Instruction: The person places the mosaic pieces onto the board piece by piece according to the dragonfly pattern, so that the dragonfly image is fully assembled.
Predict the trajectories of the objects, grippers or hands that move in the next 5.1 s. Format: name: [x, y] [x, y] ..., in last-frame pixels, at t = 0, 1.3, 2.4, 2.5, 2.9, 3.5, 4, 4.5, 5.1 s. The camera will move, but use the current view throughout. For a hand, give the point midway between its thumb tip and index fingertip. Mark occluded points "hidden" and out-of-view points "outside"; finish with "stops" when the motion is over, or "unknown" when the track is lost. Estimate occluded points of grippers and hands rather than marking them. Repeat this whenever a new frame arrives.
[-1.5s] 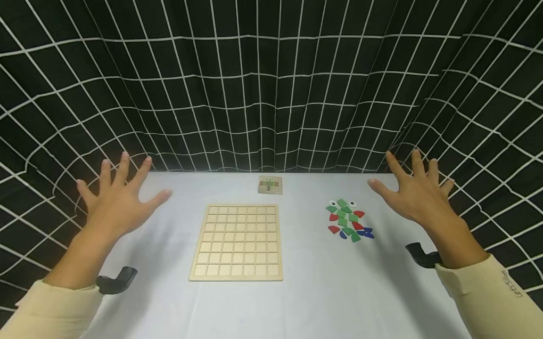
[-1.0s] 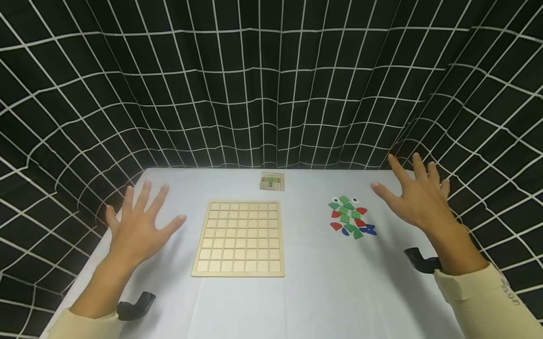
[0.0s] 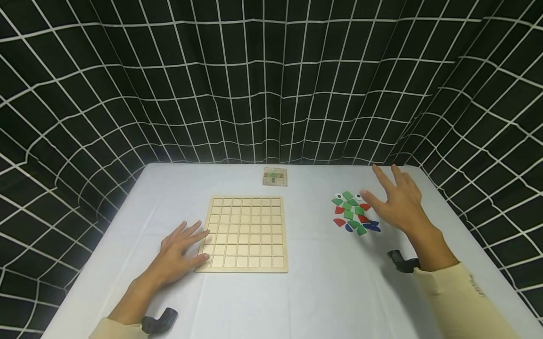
white eye mosaic piece: [339, 196] [339, 196] [339, 195] [338, 196] [336, 197] [338, 198] [338, 190] [325, 192] [298, 195]
right hand: [375, 178] [353, 184] [343, 196] [342, 197] [341, 198] [341, 200] [341, 191] [330, 194] [301, 198]

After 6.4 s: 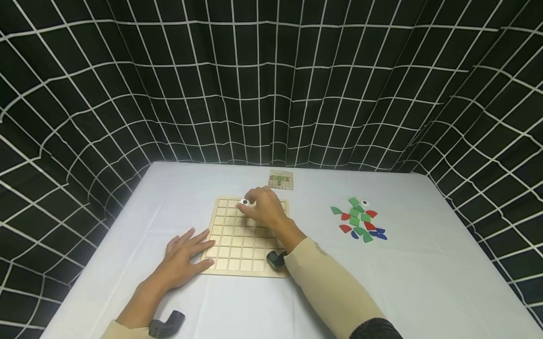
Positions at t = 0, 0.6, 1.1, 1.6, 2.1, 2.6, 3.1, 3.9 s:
white eye mosaic piece: [245, 202] [244, 208] [241, 211] stops
right hand: [246, 203] [246, 209] [245, 212] [247, 212] [258, 200] [278, 194] [318, 194] [373, 181]

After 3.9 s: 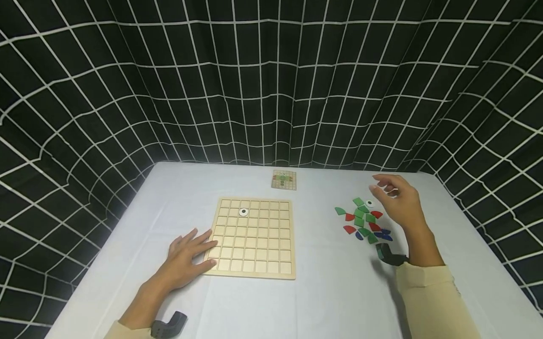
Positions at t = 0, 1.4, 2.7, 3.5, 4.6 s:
white eye mosaic piece: [370, 202] [371, 203] [375, 197] [338, 201] [269, 195]
right hand: [378, 182] [375, 204] [381, 198] [344, 203] [273, 196]

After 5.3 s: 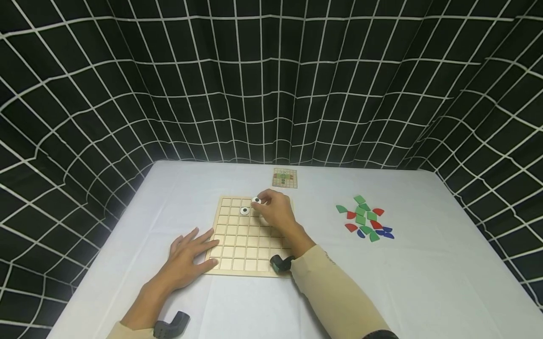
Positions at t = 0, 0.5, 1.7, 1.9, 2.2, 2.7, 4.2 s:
white eye mosaic piece: [256, 201] [255, 209] stops
right hand: [260, 202] [259, 210] [270, 193] [284, 187] [313, 183] [362, 188] [356, 206]

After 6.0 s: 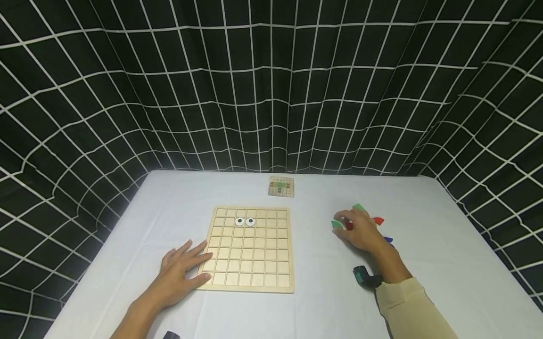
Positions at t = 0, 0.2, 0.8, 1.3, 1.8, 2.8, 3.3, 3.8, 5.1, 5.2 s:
green quarter-circle mosaic piece: [337, 224] [337, 224] [338, 224] [336, 220] [306, 220] [248, 211] [250, 224] [248, 230] stops
right hand: [340, 224] [339, 226] [342, 225] [336, 219] [307, 219] [250, 210] [250, 223] [248, 230] [289, 197] [300, 196]

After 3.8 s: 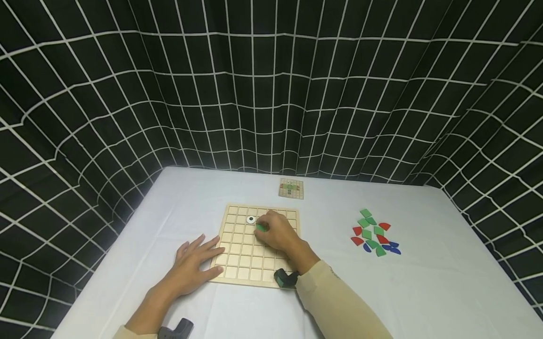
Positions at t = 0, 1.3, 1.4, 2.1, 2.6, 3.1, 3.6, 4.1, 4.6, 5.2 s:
right hand: [260, 228] [304, 196] [316, 196] [383, 211] [388, 213] [386, 216] [383, 219] [380, 219] [375, 226] [371, 225]

